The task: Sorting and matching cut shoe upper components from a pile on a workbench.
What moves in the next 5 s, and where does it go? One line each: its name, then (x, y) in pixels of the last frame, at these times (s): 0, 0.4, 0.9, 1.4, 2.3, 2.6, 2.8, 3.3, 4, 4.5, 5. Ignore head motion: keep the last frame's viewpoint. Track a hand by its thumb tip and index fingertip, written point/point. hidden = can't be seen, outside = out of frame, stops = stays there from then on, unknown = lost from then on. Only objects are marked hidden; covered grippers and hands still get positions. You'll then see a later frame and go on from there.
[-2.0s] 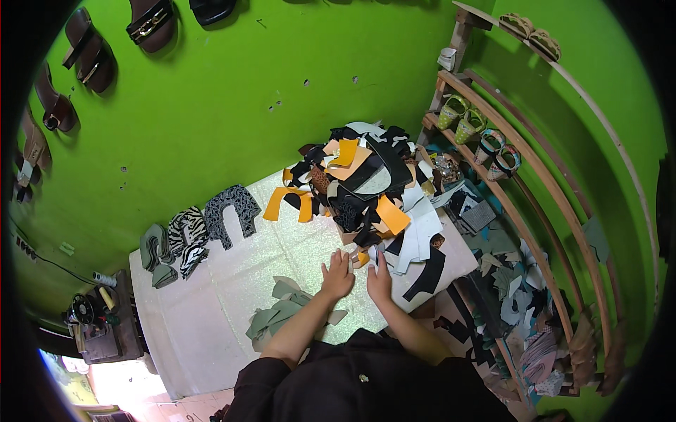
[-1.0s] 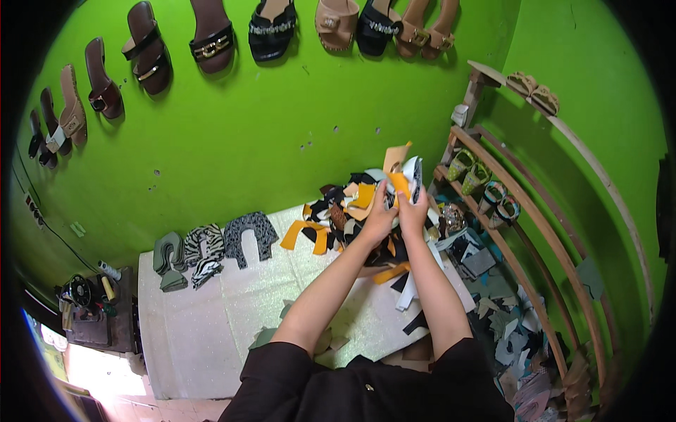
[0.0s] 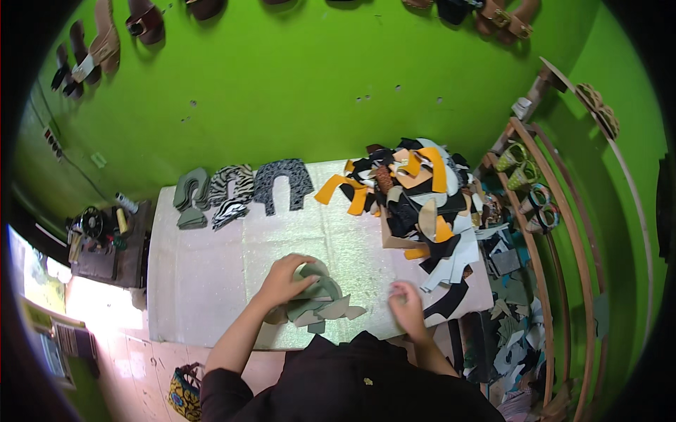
green half-moon leather piece: hidden hidden (264, 301) (234, 303) (228, 315) (229, 301) (228, 300) (228, 300) (228, 300) hidden hidden
green half-moon leather piece: hidden hidden (283, 297) (260, 298) (230, 302) hidden hidden hidden hidden hidden hidden
green half-moon leather piece: hidden hidden hidden hidden hidden hidden hidden (314, 299) (227, 296) (227, 300) (238, 301)
green half-moon leather piece: hidden hidden hidden hidden hidden hidden hidden hidden (231, 306) (245, 293) (253, 292)
beige U-shaped leather piece: (334, 309) (307, 317) (280, 311) stops
left hand: (315, 281)/(312, 260) (282, 310)/(266, 295) (264, 305)/(263, 305) (231, 308)/(232, 310) (227, 318)/(226, 314) (234, 305)/(231, 303) (230, 304)/(221, 294) (233, 296)/(228, 286) (224, 299)/(233, 298) (214, 299)/(222, 297) (225, 299)/(218, 293)
right hand: (390, 297)/(392, 286) (307, 298)/(309, 283) (286, 291)/(290, 288) (264, 293)/(265, 282) (231, 292)/(232, 288) (243, 303)/(247, 301) (248, 298)/(248, 290) (310, 307)/(313, 302) (230, 314)/(224, 299) (256, 302)/(259, 295) (266, 300)/(267, 297)

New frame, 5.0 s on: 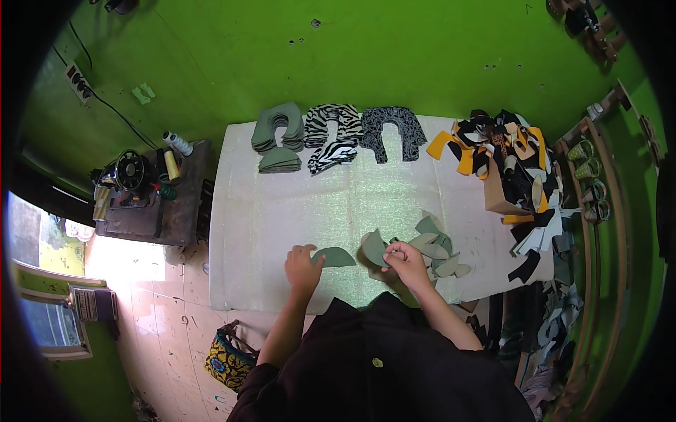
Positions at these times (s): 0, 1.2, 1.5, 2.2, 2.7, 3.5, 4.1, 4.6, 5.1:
green half-moon leather piece: (373, 247) (339, 258) (339, 258) hidden hidden hidden hidden hidden hidden
green half-moon leather piece: hidden hidden (421, 250) (335, 257) (327, 255) (326, 256) (336, 257) stops
green half-moon leather piece: hidden hidden hidden hidden hidden hidden hidden (432, 259) (387, 272)
left hand: (318, 254)/(309, 248) (331, 258)/(328, 245) (350, 261)/(349, 249) (324, 260)/(321, 251) (326, 271)/(324, 245) (318, 273)/(315, 250) (330, 271)/(325, 252) (332, 257)/(331, 246) (369, 270)/(363, 235)
right hand: (385, 256)/(384, 253) (419, 252)/(422, 239) (415, 250)/(415, 242) (341, 260)/(347, 260) (341, 269)/(339, 249) (343, 254)/(342, 253) (354, 255)/(351, 247) (428, 268)/(428, 260) (384, 266)/(380, 263)

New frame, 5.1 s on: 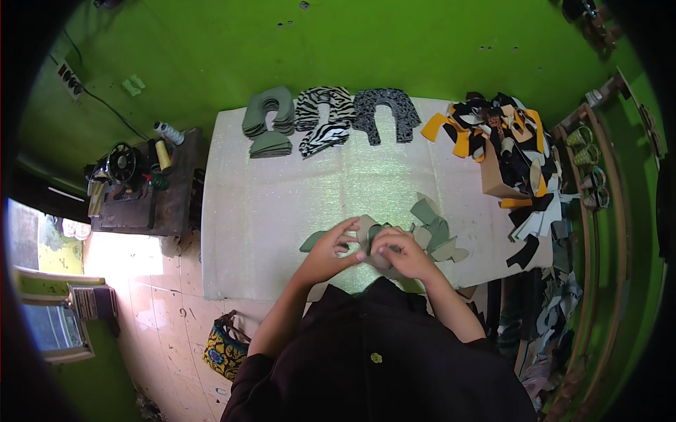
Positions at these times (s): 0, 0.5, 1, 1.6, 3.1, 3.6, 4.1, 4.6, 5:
green half-moon leather piece: (379, 253) (316, 238) (321, 241) (335, 239) (342, 246) (342, 246) hidden hidden hidden
green half-moon leather piece: hidden hidden hidden hidden (420, 243) (374, 235) (316, 240) stops
left hand: (363, 254)/(357, 218) (319, 234)/(312, 223) (313, 242)/(306, 239) (314, 245)/(322, 240) (411, 235)/(408, 234) (361, 231)/(356, 220) (299, 238)/(297, 234) (301, 242)/(297, 239) (308, 242)/(304, 239)
right hand: (379, 250)/(374, 246) (340, 253)/(340, 247) (340, 242)/(343, 240) (341, 250)/(340, 245) (436, 246)/(433, 228) (382, 255)/(382, 217) (332, 246)/(332, 242) (335, 242)/(340, 243) (323, 242)/(328, 224)

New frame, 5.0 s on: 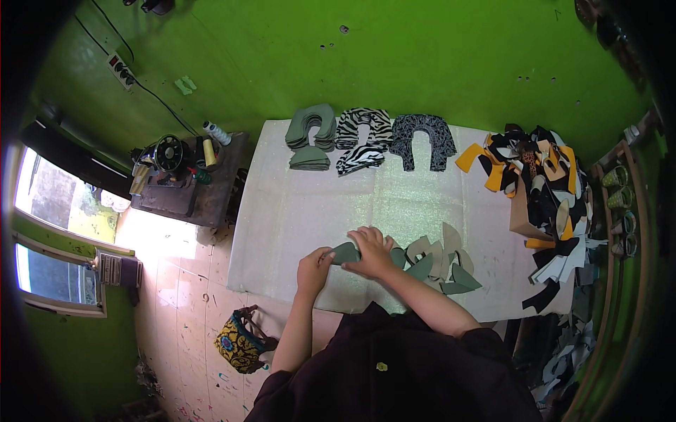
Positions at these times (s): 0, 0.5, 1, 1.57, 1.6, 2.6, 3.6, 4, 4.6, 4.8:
green half-moon leather piece: (420, 268) (420, 268) (420, 268) (413, 276) (412, 276) (345, 254) hidden hidden hidden hidden
green half-moon leather piece: (465, 280) (465, 280) (465, 280) (463, 277) (462, 278) (430, 280) (351, 259) stops
green half-moon leather piece: hidden hidden hidden hidden hidden (484, 292) (484, 292) (475, 281) (460, 273) (421, 272)
left hand: (331, 254)/(328, 250) (328, 253)/(323, 254) (344, 266)/(338, 250) (408, 275)/(401, 271) (408, 274)/(401, 273) (345, 255)/(339, 258) (330, 254)/(331, 248) (335, 249)/(329, 245) (401, 289)/(401, 269) (406, 283)/(391, 252)
right hand: (345, 256)/(353, 240) (353, 263)/(362, 258) (363, 267)/(358, 259) (457, 291)/(461, 284) (459, 290)/(463, 284) (430, 279)/(432, 276) (454, 264)/(456, 256) (473, 275)/(480, 267) (448, 276)/(449, 272) (414, 275)/(411, 272)

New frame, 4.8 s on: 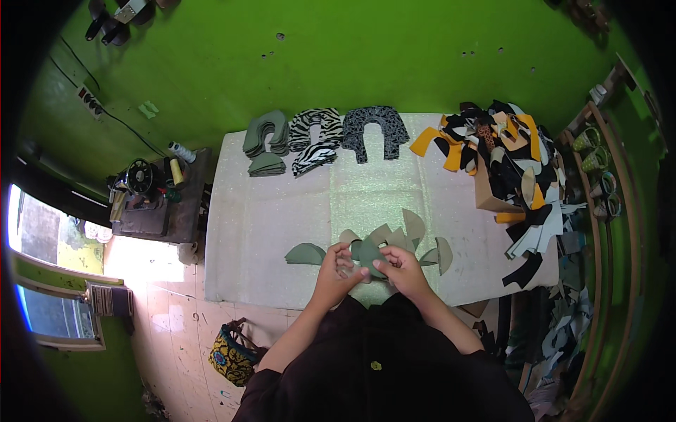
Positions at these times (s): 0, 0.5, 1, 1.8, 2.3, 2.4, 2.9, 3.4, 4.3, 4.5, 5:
green half-moon leather piece: (369, 256) (309, 253) (308, 253) (308, 253) hidden hidden hidden hidden hidden hidden hidden
green half-moon leather piece: (444, 254) (444, 254) (442, 244) (383, 289) (299, 255) (297, 254) stops
green half-moon leather piece: (429, 256) (429, 256) (429, 256) (429, 256) (429, 256) (429, 256) (429, 256) (429, 256) (429, 256) (434, 256) (409, 250)
left hand: (367, 273)/(349, 244) (304, 254)/(306, 250) (299, 247)/(298, 240) (371, 277)/(383, 273) (308, 264)/(300, 257) (305, 267)/(296, 256) (308, 268)/(311, 241) (305, 269)/(307, 240) (306, 271)/(309, 242) (295, 256)/(292, 228) (327, 255)/(325, 239)
right hand: (373, 263)/(371, 260) (371, 258)/(373, 246) (433, 246)/(442, 232) (384, 288)/(383, 285) (326, 261)/(331, 260) (324, 261)/(330, 254) (326, 271)/(322, 247) (332, 263)/(324, 243) (377, 247)/(382, 227) (437, 261)/(447, 246) (419, 245)/(422, 241)

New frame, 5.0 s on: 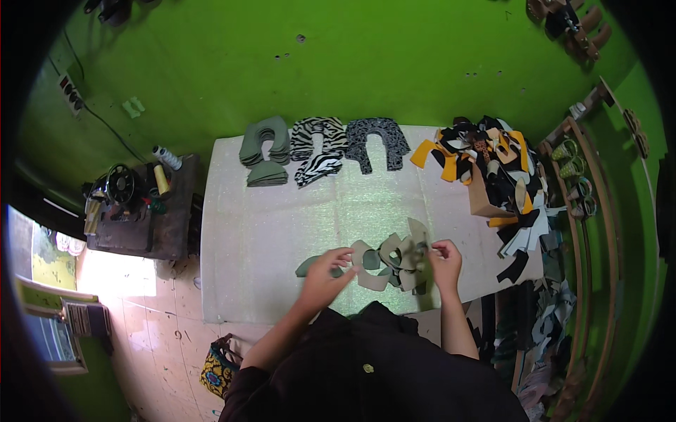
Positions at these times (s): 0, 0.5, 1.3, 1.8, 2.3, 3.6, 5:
green half-moon leather piece: (420, 256) (343, 260) (319, 265) (317, 266) (322, 267) (333, 268) hidden
green curved leather piece: hidden hidden hidden hidden hidden (434, 241) (323, 263)
left hand: (351, 267)/(347, 251) (325, 272)/(327, 271) (304, 269)/(301, 267) (304, 273)/(299, 272) (315, 271)/(313, 259) (330, 274)/(329, 253) (314, 263)/(313, 260)
right hand: (428, 251)/(431, 248) (355, 259)/(358, 257) (336, 263)/(338, 262) (333, 268)/(340, 272) (331, 272)/(338, 273) (439, 241)/(438, 235) (323, 261)/(324, 245)

